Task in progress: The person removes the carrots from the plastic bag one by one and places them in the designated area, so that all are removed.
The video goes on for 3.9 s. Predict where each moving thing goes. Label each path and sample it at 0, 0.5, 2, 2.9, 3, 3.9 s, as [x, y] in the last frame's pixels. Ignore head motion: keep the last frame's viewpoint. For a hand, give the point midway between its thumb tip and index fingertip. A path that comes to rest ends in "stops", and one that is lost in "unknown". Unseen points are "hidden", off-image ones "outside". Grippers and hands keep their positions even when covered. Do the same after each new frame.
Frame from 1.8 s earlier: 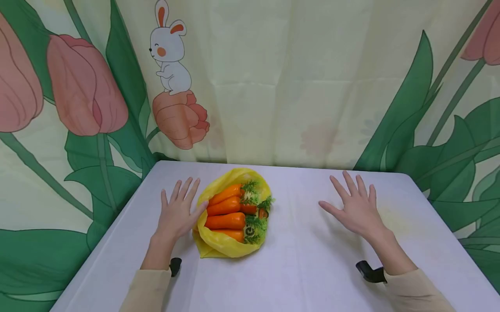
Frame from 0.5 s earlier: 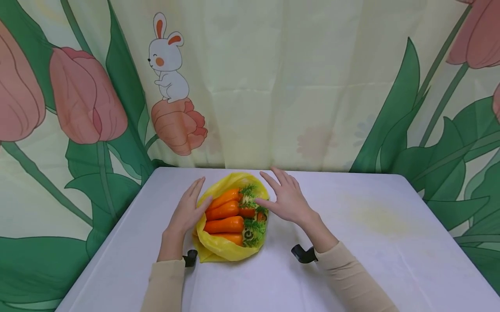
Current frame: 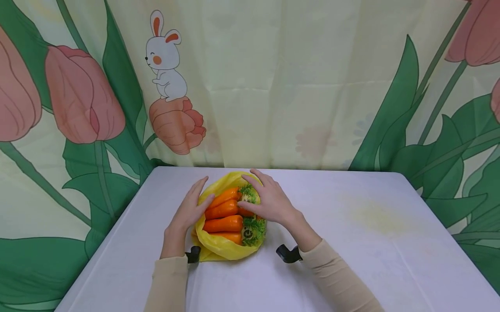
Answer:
orange carrot with green leaves: [225, 224] [225, 224] [222, 225] [229, 220] [230, 219] [257, 206]
right hand: [242, 190] [229, 199] [228, 228] [237, 220] [239, 220] [263, 208]

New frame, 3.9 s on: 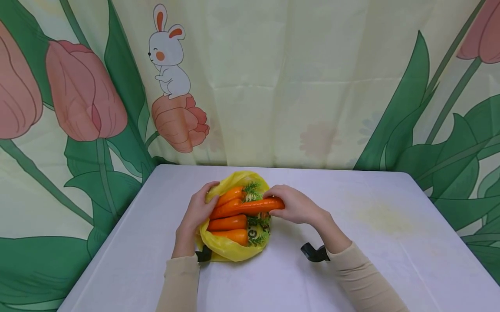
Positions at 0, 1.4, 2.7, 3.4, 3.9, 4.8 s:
orange carrot with green leaves: [262, 206] [295, 191] [293, 185] stops
right hand: [268, 208] [306, 193] [303, 185] [304, 182] [305, 182] [290, 180]

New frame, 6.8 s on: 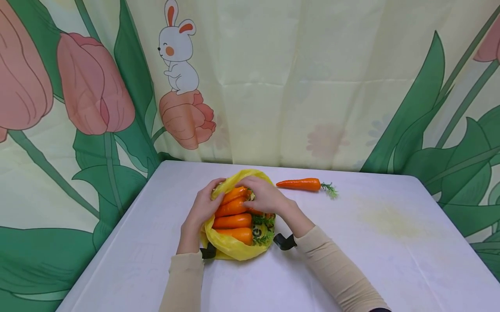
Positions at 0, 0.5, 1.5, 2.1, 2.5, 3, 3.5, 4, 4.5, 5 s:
orange carrot with green leaves: [232, 207] [232, 207] [231, 208] [232, 206] [238, 203] [249, 196] [262, 190] [278, 188] [292, 187] [300, 191]
right hand: [241, 196] [236, 203] [235, 209] [238, 207] [245, 204] [258, 198] [272, 192] [289, 189] [303, 189] [312, 192]

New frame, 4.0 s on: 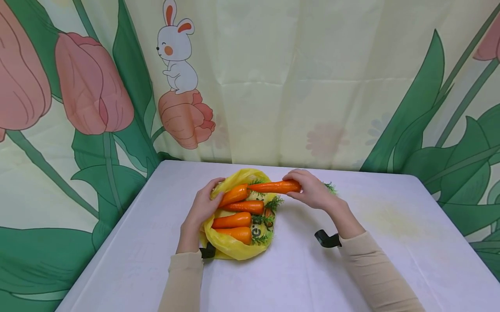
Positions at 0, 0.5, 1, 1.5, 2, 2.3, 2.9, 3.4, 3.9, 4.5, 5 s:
orange carrot with green leaves: [277, 187] [291, 186] [299, 191] [304, 195] [305, 199] [305, 199] [305, 196] stops
right hand: [288, 189] [302, 188] [311, 192] [316, 196] [316, 199] [316, 199] [318, 196] [318, 196] [318, 192] [309, 188] [288, 193]

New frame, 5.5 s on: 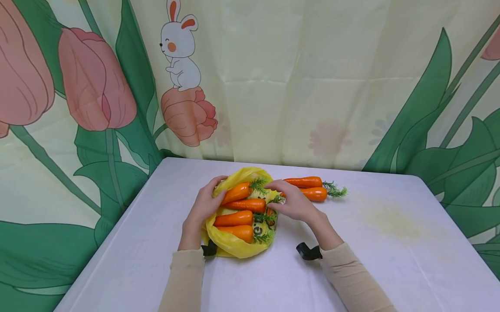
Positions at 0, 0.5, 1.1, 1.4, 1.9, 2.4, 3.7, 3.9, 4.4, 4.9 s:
orange carrot with green leaves: [235, 218] [235, 218] [235, 218] [234, 219] [235, 219] [235, 219] [247, 207] [248, 206] [258, 205] [270, 204]
right hand: [269, 198] [247, 206] [237, 214] [237, 216] [240, 219] [241, 220] [256, 209] [259, 208] [268, 207] [281, 206]

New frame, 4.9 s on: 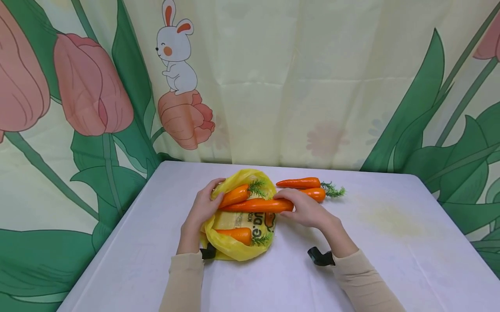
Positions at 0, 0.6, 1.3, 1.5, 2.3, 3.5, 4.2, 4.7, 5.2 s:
orange carrot with green leaves: [269, 205] [289, 204] [304, 205] [305, 206] stops
right hand: [280, 208] [298, 207] [316, 206] [318, 207] [319, 211] [321, 207] [319, 203] [299, 204] [278, 205]

